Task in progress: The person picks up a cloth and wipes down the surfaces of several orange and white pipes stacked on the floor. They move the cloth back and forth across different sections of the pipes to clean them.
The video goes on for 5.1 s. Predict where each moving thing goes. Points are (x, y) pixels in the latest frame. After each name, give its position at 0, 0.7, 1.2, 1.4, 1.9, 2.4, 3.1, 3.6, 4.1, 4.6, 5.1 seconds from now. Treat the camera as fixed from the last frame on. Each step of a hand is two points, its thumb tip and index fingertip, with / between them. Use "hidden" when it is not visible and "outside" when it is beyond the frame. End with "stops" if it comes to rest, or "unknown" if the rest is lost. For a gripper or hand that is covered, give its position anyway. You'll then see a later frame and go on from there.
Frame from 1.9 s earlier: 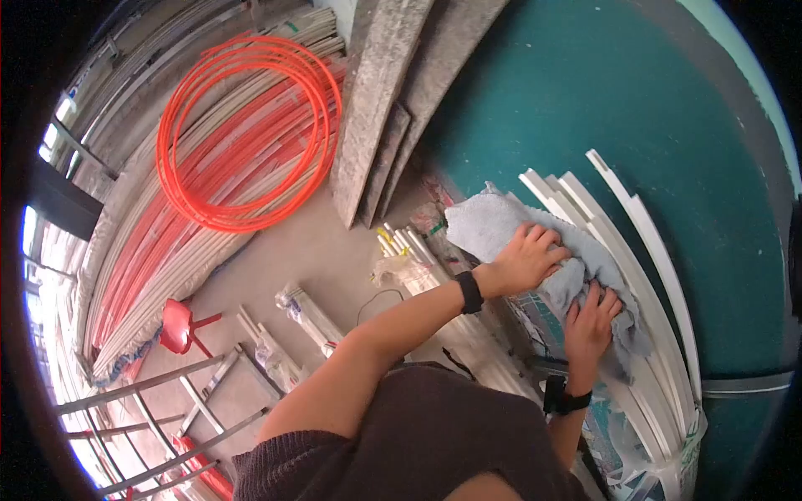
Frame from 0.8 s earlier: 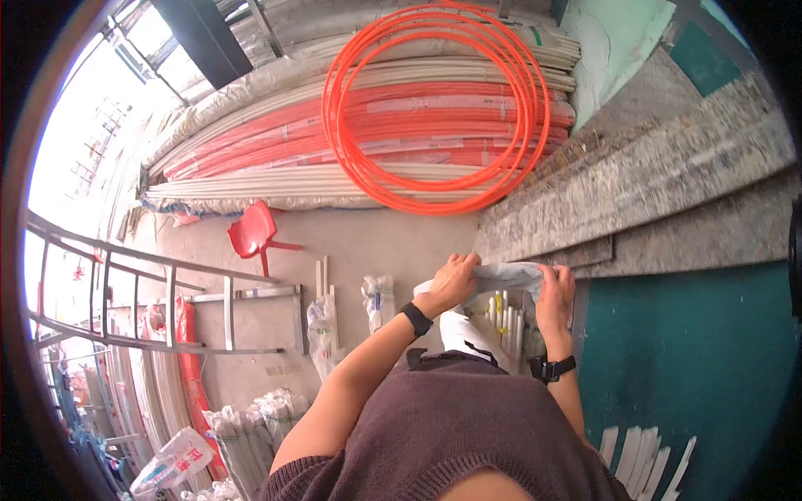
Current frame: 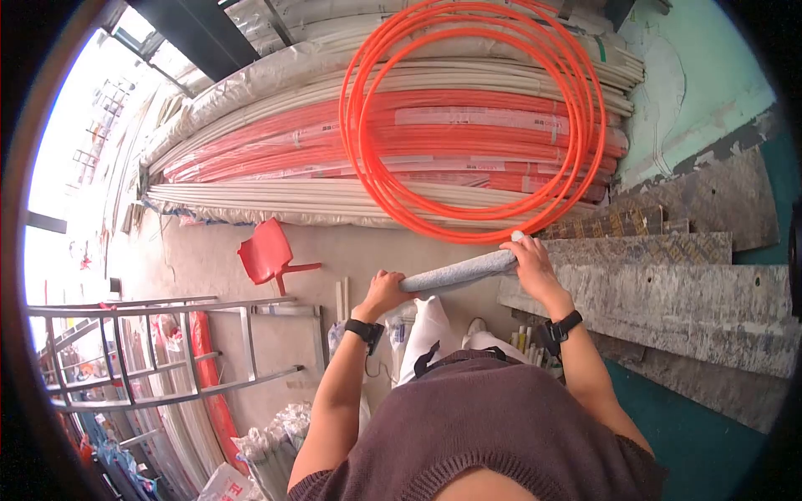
light blue-grey cloth: (459, 272) (460, 216) (463, 192) (460, 192) (457, 202) (455, 205) (456, 201) (459, 209) (436, 206) (465, 213) (468, 212)
left hand: (413, 296)/(405, 282) (406, 222)/(405, 206) (420, 197)/(425, 185) (423, 195)/(431, 184) (433, 207)/(441, 200) (437, 212)/(438, 203) (438, 205)/(435, 203) (446, 216)/(452, 204) (426, 204)/(428, 197) (455, 219)/(459, 209) (454, 221)/(461, 210)
right hand: (521, 261)/(505, 247) (524, 220)/(515, 211) (510, 199)/(505, 192) (500, 200)/(495, 194) (478, 213)/(475, 206) (480, 216)/(476, 208) (479, 206)/(481, 202) (478, 218)/(481, 208) (442, 215)/(441, 202) (476, 218)/(472, 211) (486, 216)/(482, 205)

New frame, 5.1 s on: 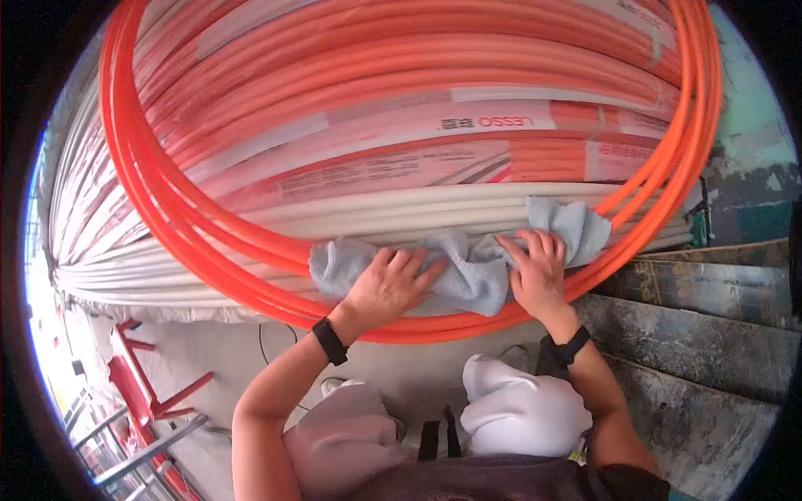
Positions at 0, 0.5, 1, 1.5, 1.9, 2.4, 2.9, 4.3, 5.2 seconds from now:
light blue-grey cloth: (461, 266) (379, 269) (467, 266) (464, 260) (433, 267) (421, 269) (421, 267) (401, 266) (437, 268)
left hand: (424, 296)/(440, 263) (353, 270)/(355, 253) (447, 289)/(453, 265) (417, 290)/(437, 259) (405, 283)/(399, 247) (389, 282)/(383, 243) (361, 272)/(358, 250) (390, 288)/(387, 268) (409, 297)/(428, 270)
right hand: (514, 267)/(502, 238) (406, 290)/(397, 262) (494, 276)/(490, 247) (524, 255)/(527, 233) (473, 282)/(462, 249) (467, 278)/(462, 249) (472, 268)/(474, 245) (441, 285)/(432, 262) (504, 266)/(499, 238)

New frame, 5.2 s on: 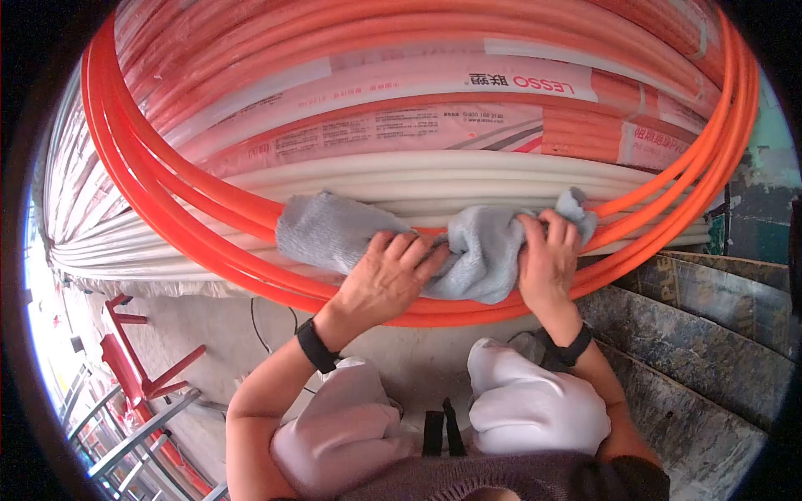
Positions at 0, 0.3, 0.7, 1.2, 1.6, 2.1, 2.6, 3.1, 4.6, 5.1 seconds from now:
light blue-grey cloth: (451, 247) (389, 249) (371, 237) (451, 246) (469, 249) (420, 252) (412, 244) (518, 245) (468, 267) (486, 253)
left hand: (416, 278)/(441, 248) (343, 257)/(357, 222) (323, 234)/(334, 194) (444, 279)/(463, 246) (446, 283)/(464, 255) (404, 271)/(401, 241) (393, 257)/(386, 230) (504, 281)/(515, 247) (439, 282)/(447, 269) (447, 255)/(463, 235)
right hand: (526, 249)/(524, 217) (462, 271)/(445, 241) (436, 275)/(426, 254) (505, 264)/(510, 239) (549, 247)/(554, 237) (469, 267)/(476, 251) (450, 283)/(450, 255) (602, 232)/(603, 225) (505, 289)/(502, 271) (526, 253)/(520, 236)

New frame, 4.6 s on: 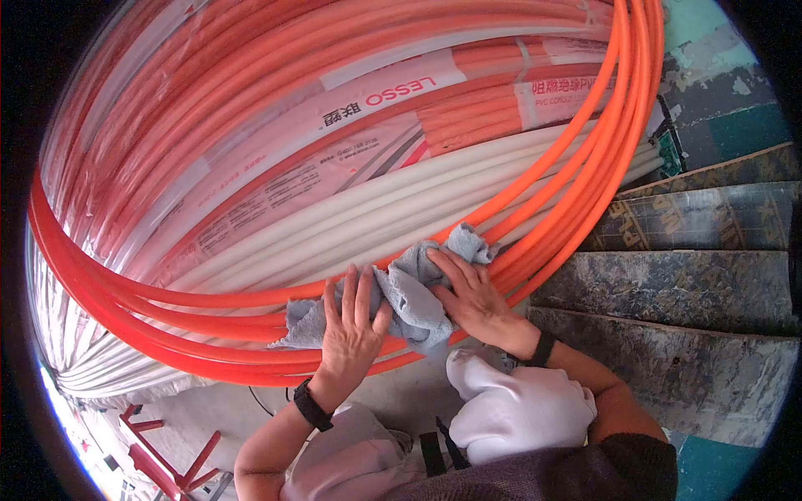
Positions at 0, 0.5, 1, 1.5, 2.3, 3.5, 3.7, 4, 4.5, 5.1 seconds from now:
light blue-grey cloth: (399, 294) (404, 277) (446, 262) (449, 243) (309, 312) (376, 290) (410, 274) (405, 271) (312, 293) (305, 260)
left hand: (377, 318)/(378, 303) (370, 292)/(375, 269) (404, 304)/(421, 269) (411, 306)/(431, 267) (259, 329)/(258, 311) (349, 311)/(342, 273) (372, 309)/(379, 266) (362, 306)/(370, 261) (261, 290)/(262, 255) (276, 276)/(267, 228)
right hand: (444, 303)/(434, 286) (446, 263)/(434, 249) (508, 225)/(502, 211) (529, 186)/(534, 158) (364, 336)/(337, 290) (428, 295)/(418, 269) (475, 253)/(473, 233) (486, 228)/(484, 213) (388, 252)/(366, 238) (346, 248)/(324, 231)

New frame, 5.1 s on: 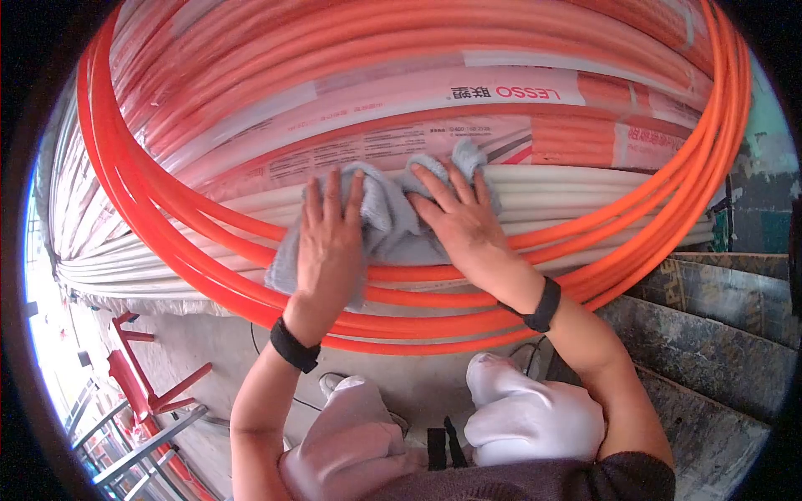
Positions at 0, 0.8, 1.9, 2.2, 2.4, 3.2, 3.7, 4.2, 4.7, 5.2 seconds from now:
light blue-grey cloth: (386, 219) (475, 214) (322, 218) (385, 208) (444, 207) (398, 198) (352, 205) (465, 204) (468, 208) (397, 214)
left hand: (348, 226)/(358, 175) (426, 252)/(452, 227) (290, 205)/(288, 178) (356, 212)/(362, 170) (416, 232)/(446, 191) (343, 209)/(350, 179) (310, 204)/(309, 187) (422, 249)/(437, 215) (414, 262)/(416, 240) (348, 250)/(355, 239)
right hand: (433, 221)/(415, 197) (575, 196)/(581, 174) (352, 254)/(336, 234) (424, 245)/(414, 226) (487, 223)/(485, 210) (475, 201)/(465, 164) (398, 227)/(377, 206) (552, 202)/(545, 182) (558, 197)/(555, 178) (469, 210)/(455, 193)

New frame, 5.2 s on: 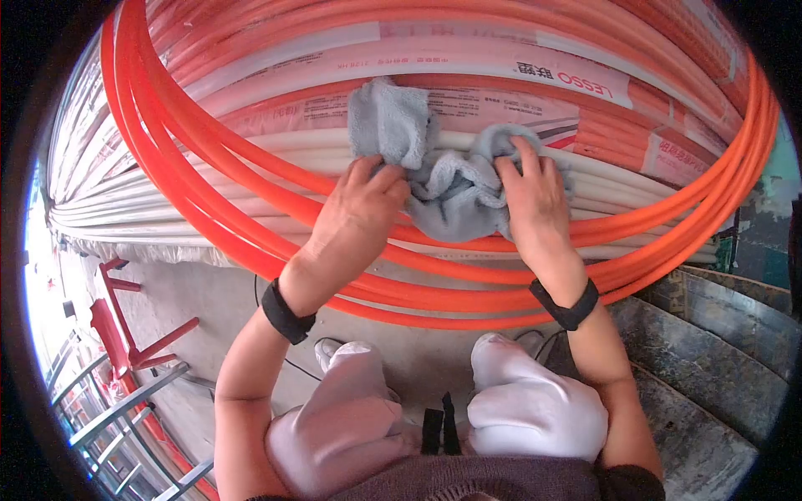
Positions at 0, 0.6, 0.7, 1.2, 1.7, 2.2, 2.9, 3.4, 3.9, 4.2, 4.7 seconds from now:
light blue-grey cloth: (445, 175) (419, 214) (422, 212) (482, 217) (518, 226) (410, 210) (407, 214) (459, 234) (457, 225) (455, 221) (445, 298)
left hand: (387, 205)/(396, 194) (385, 262)/(409, 212) (389, 255)/(411, 211) (464, 277)/(473, 235) (471, 260)/(484, 239) (354, 227)/(370, 196) (374, 229)/(369, 210) (417, 249)/(412, 231) (402, 226)/(423, 209) (410, 223)/(423, 209) (425, 354)/(420, 336)
right hand: (516, 184)/(505, 165) (445, 256)/(420, 220) (447, 256)/(423, 221) (513, 261)/(487, 228) (560, 252)/(569, 203) (433, 274)/(431, 225) (438, 265)/(424, 224) (504, 266)/(497, 231) (509, 232)/(495, 210) (508, 238)/(500, 217) (489, 334)/(473, 308)

